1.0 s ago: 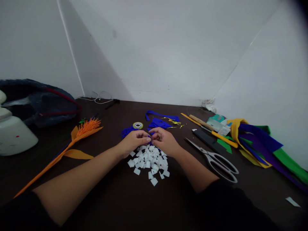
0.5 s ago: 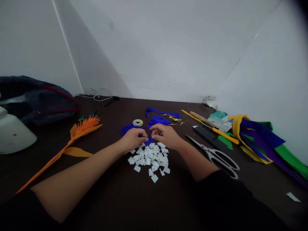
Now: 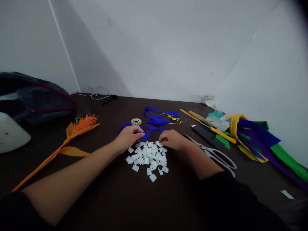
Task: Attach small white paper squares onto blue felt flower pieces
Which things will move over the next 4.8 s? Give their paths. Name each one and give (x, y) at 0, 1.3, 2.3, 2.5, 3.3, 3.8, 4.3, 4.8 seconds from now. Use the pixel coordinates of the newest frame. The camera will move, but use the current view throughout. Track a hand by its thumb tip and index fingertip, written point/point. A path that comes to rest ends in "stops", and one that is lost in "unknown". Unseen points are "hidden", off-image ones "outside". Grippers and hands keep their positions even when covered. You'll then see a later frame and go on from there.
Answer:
small blue felt piece: (146, 135) (147, 132) (140, 127) (140, 126) (137, 125) (141, 128) (144, 129) (141, 128)
left hand: (145, 134)/(143, 136) (147, 131)/(144, 132) (140, 125)/(138, 127) (138, 124)/(137, 126) (136, 124)/(136, 125) (139, 126)/(137, 127) (142, 129)/(141, 129) (140, 126)/(138, 127)
right hand: (163, 143)/(160, 144) (152, 137)/(149, 136) (151, 134)/(153, 137) (145, 137)/(147, 140) (138, 142)/(136, 144) (146, 133)/(145, 132) (144, 138)/(143, 137) (150, 133)/(147, 130)

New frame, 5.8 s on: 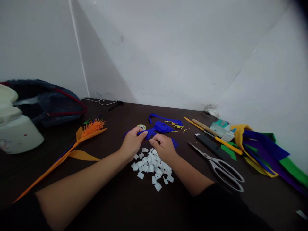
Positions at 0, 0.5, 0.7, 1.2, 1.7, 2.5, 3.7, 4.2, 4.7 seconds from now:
left hand: (148, 132)/(147, 135) (152, 135)/(150, 137) (154, 138)/(151, 136) (155, 140)/(151, 137) (153, 136)/(149, 134) (153, 137)/(153, 139) (153, 139)/(151, 138) (154, 138)/(152, 138) (153, 138)/(151, 140)
right hand: (151, 140)/(153, 145) (151, 139)/(157, 143) (154, 136)/(157, 136) (158, 134)/(157, 137) (155, 139)/(154, 136) (155, 139)/(154, 137) (155, 138)/(154, 136) (154, 141)/(156, 135) (155, 139)/(156, 135)

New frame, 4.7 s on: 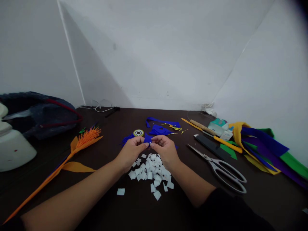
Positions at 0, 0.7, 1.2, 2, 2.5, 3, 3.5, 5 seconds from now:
small blue felt piece: (148, 140) (148, 140) (147, 144) (149, 148) (149, 142) (148, 142) (148, 143) (147, 146)
left hand: (149, 144)/(147, 146) (149, 145)/(147, 149) (148, 145)/(150, 146) (152, 149)/(150, 153) (146, 140)/(146, 145) (149, 144)/(149, 148) (150, 148)/(152, 148) (147, 142)/(149, 146)
right hand: (151, 145)/(153, 140) (153, 143)/(151, 140) (153, 145)/(149, 144) (150, 152)/(153, 148) (155, 142)/(154, 143) (152, 144)/(148, 142) (153, 146)/(152, 144) (153, 147)/(150, 148)

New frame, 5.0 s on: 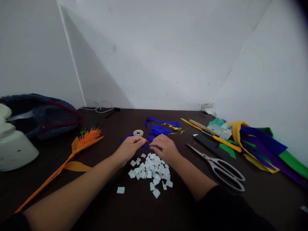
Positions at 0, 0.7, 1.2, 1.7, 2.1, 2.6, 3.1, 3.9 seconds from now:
left hand: (146, 141)/(148, 146) (147, 151)/(147, 149) (147, 146)/(146, 152) (146, 150)/(145, 149) (146, 148)/(146, 151) (148, 148)/(149, 147) (145, 150)/(143, 151) (149, 148)/(145, 150)

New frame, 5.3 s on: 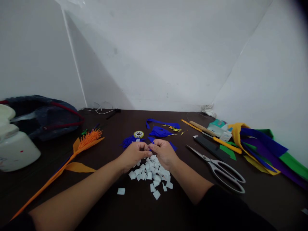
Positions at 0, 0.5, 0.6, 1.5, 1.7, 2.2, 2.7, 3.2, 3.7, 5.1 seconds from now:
left hand: (152, 154)/(147, 155) (153, 153)/(149, 157) (153, 153)/(149, 157) (152, 153)/(150, 158) (152, 152)/(150, 158) (152, 150)/(151, 157) (151, 151)/(152, 158) (151, 154)/(150, 160) (150, 151)/(150, 155) (152, 147)/(150, 152)
right hand: (150, 146)/(155, 149) (152, 144)/(154, 147) (155, 144)/(151, 145) (153, 145)/(150, 145) (151, 145)/(154, 149) (152, 144)/(152, 146) (152, 143)/(153, 145) (151, 142)/(159, 148) (153, 141)/(160, 147) (155, 140)/(160, 148)

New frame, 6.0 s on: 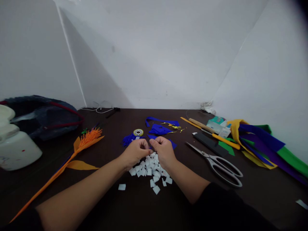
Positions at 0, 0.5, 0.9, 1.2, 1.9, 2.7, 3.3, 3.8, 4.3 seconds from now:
left hand: (154, 151)/(147, 151) (153, 145)/(154, 153) (153, 145)/(156, 152) (152, 147)/(148, 151) (153, 150)/(146, 150) (152, 148)/(146, 149) (151, 145)/(147, 150) (152, 146)/(147, 150) (150, 144)/(147, 150)
right hand: (151, 140)/(155, 146) (151, 140)/(155, 145) (150, 140)/(156, 145) (150, 141)/(154, 146) (150, 140)/(156, 147) (151, 140)/(154, 145) (150, 142)/(148, 142) (150, 141)/(154, 145) (150, 140)/(151, 142)

